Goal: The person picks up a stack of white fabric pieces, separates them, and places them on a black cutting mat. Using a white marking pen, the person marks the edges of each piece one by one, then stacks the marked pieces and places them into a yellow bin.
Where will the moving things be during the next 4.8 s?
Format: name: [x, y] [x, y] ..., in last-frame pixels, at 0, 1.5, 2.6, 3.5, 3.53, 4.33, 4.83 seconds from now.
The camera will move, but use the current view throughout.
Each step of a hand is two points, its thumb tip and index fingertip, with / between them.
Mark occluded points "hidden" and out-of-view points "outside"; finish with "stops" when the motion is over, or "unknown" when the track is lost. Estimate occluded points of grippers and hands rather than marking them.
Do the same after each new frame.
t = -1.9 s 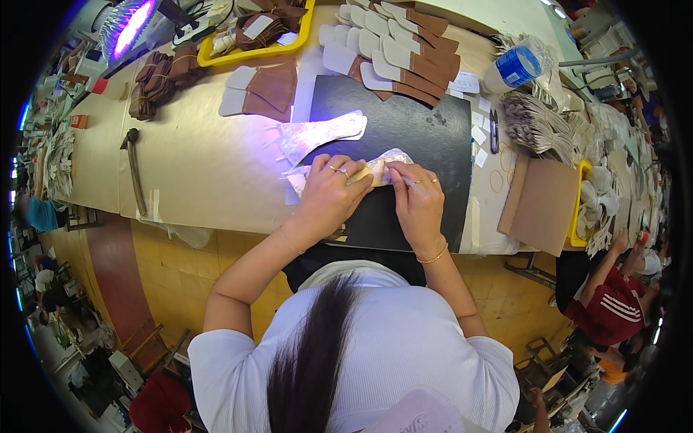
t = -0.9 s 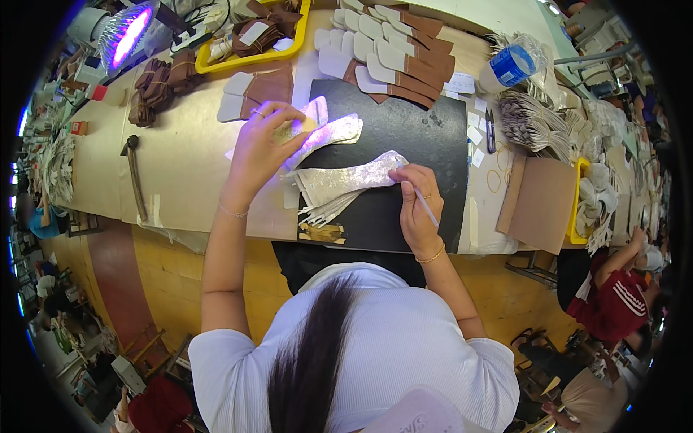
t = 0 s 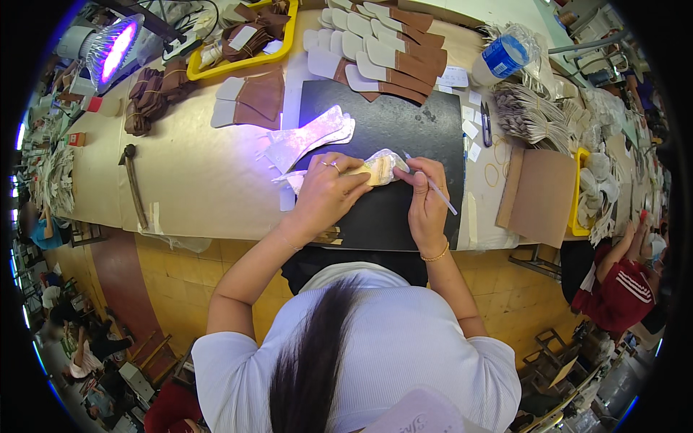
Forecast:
white marking pen: [432, 185] [422, 198] [433, 186] [415, 183] [418, 186] [423, 191] [428, 187]
yellow slotted template: [360, 173] [346, 166] [363, 171] [364, 175] [364, 175] [301, 134] [361, 173]
white fabric piece: [349, 174] [336, 167] [302, 138] [302, 138] [302, 138] hidden hidden
white fabric piece: hidden hidden [349, 177] [349, 177] [349, 177] [286, 131] [299, 130]
left hand: [365, 189]/[366, 177] [356, 175]/[352, 155] [369, 186]/[369, 176] [371, 190]/[371, 181] [371, 190]/[371, 181] [310, 142]/[302, 130] [365, 188]/[366, 178]
right hand: [416, 172]/[408, 161] [403, 179]/[398, 170] [420, 175]/[409, 165] [396, 182]/[395, 180] [397, 182]/[396, 181] [404, 175]/[396, 173] [411, 172]/[402, 169]

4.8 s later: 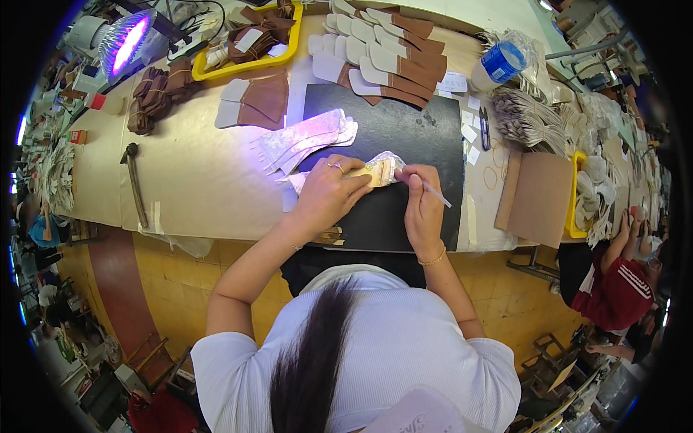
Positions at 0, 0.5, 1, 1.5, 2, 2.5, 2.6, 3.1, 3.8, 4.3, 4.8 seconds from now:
white marking pen: [429, 188] [427, 186] [402, 192] [429, 196] [406, 198] [418, 190] [418, 188] [420, 187] [393, 180] [414, 187] [421, 187]
yellow slotted template: [363, 174] [364, 173] [364, 173] [345, 162] [290, 130] [353, 169] [354, 170] [355, 169] [352, 171] [347, 170] [316, 136]
white fabric piece: [351, 176] [351, 176] [351, 176] [332, 164] [279, 133] [302, 134] [302, 134] [302, 134] [302, 134] [302, 134] hidden
white fabric piece: hidden hidden hidden hidden [348, 175] [348, 175] [348, 175] [348, 175] [348, 175] [331, 174] [300, 133]
left hand: [367, 190]/[368, 180] [372, 189]/[374, 178] [372, 188]/[373, 178] [360, 168]/[352, 153] [304, 138]/[297, 125] [361, 183]/[358, 173] [361, 183]/[359, 173] [362, 184]/[360, 174] [365, 186]/[363, 176] [355, 178]/[352, 156] [324, 145]/[320, 131]
right hand: [412, 173]/[404, 171] [407, 173]/[402, 170] [387, 185]/[388, 183] [407, 180]/[405, 174] [383, 183]/[382, 172] [405, 176]/[395, 167] [405, 175]/[395, 166] [404, 174]/[396, 165] [380, 170]/[380, 165] [393, 175]/[390, 172] [401, 173]/[398, 170]

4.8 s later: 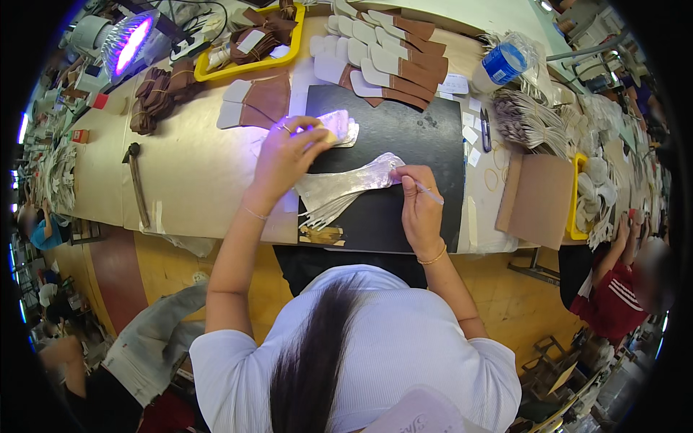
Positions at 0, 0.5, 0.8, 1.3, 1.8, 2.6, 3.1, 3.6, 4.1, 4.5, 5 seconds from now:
white marking pen: [422, 188] [433, 186] [431, 185] [405, 182] [432, 195] [433, 190] [430, 187] [407, 183] [430, 185] [423, 186] [432, 184]
yellow slotted template: [317, 137] [357, 176] [357, 177] [360, 176] [356, 177] [350, 159] [362, 176] [363, 176] [361, 177] [310, 150] [344, 157]
white fabric piece: [351, 181] [351, 181] [351, 181] [351, 181] [345, 178] [304, 133] [304, 133] [304, 133] [304, 133] hidden hidden
white fabric piece: hidden hidden hidden hidden hidden [353, 179] [353, 179] [353, 179] [348, 178] [302, 138] [306, 135]
left hand: [326, 146]/[322, 132] [364, 193]/[366, 182] [365, 193]/[367, 183] [367, 192]/[365, 184] [364, 185]/[361, 171] [351, 174]/[349, 161] [367, 192]/[369, 181] [370, 191]/[369, 184] [367, 189]/[364, 169] [318, 154]/[309, 138] [349, 170]/[346, 159]

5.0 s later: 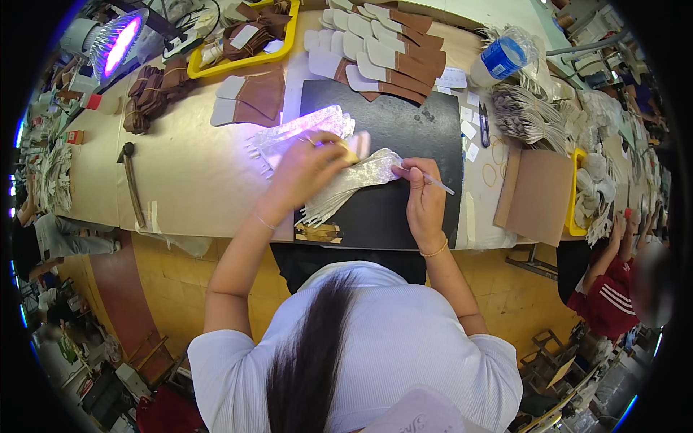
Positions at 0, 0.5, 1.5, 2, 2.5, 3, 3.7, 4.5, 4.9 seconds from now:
white marking pen: [430, 180] [427, 187] [421, 202] [421, 189] [432, 185] [441, 179] [436, 176] [413, 183] [435, 178]
yellow slotted template: [340, 153] [360, 172] [362, 172] [310, 143] [297, 112] [363, 179] [370, 171] stops
white fabric piece: [350, 176] [350, 176] [349, 175] [298, 134] stops
left hand: [345, 166]/[342, 155] [366, 189]/[365, 178] [366, 185]/[363, 172] [322, 152]/[318, 141] [290, 130]/[289, 116] [365, 196]/[364, 175] [369, 190]/[370, 174] stops

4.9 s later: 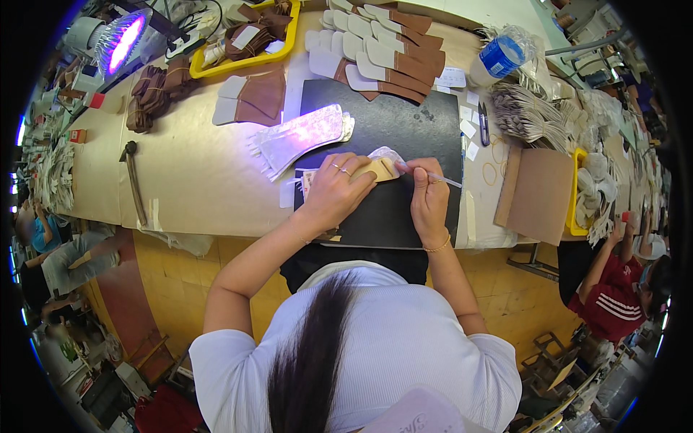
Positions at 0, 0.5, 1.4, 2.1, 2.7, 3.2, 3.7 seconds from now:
white marking pen: [434, 176] [435, 179] [430, 175] [406, 176] [427, 174] stops
yellow slotted template: [369, 171] [320, 146] [364, 170] [361, 170] [361, 166] [362, 171] [366, 175]
white fabric piece: [351, 173] [298, 138] [298, 132] stops
left hand: [372, 185]/[369, 175] [317, 164]/[313, 149] [368, 187]/[365, 177] [369, 186]/[366, 179] [360, 180]/[356, 169] [363, 184]/[361, 169] [363, 191]/[363, 179]
right hand: [414, 166]/[406, 165] [416, 167]/[405, 165] [412, 164]/[403, 163] [388, 172]/[387, 169] [407, 163]/[403, 163] stops

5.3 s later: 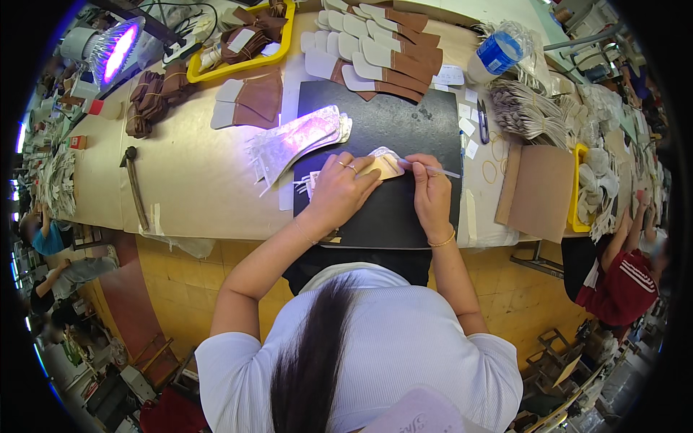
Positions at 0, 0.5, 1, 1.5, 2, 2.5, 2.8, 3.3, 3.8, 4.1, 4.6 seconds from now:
white marking pen: [432, 169] [415, 171] [437, 168] [435, 166] [433, 165] [431, 165] [436, 165] [436, 160] [433, 163] [421, 165] [438, 164]
yellow slotted template: [374, 169] [371, 165] [366, 162] [369, 163] [368, 163] [293, 139] [305, 131] [374, 160] [373, 160] [370, 161] [377, 161]
white fabric piece: [353, 174] [353, 174] [352, 167] [352, 168] [351, 168] [294, 131] stops
left hand: [376, 185]/[376, 174] [378, 180]/[377, 170] [370, 172]/[366, 155] [370, 181]/[367, 162] [367, 177]/[365, 158] [296, 154]/[291, 134] [310, 146]/[305, 128] [379, 177]/[376, 164] [381, 176]/[379, 164] stops
right hand: [413, 162]/[407, 161] [399, 164]/[398, 162] [418, 158]/[408, 156] [421, 156]/[413, 152] [418, 155]/[408, 153] [416, 154]/[408, 153] [420, 155]/[411, 152] [426, 152]/[414, 149] [414, 155]/[406, 154] [401, 157]/[397, 154] [428, 158]/[422, 163]

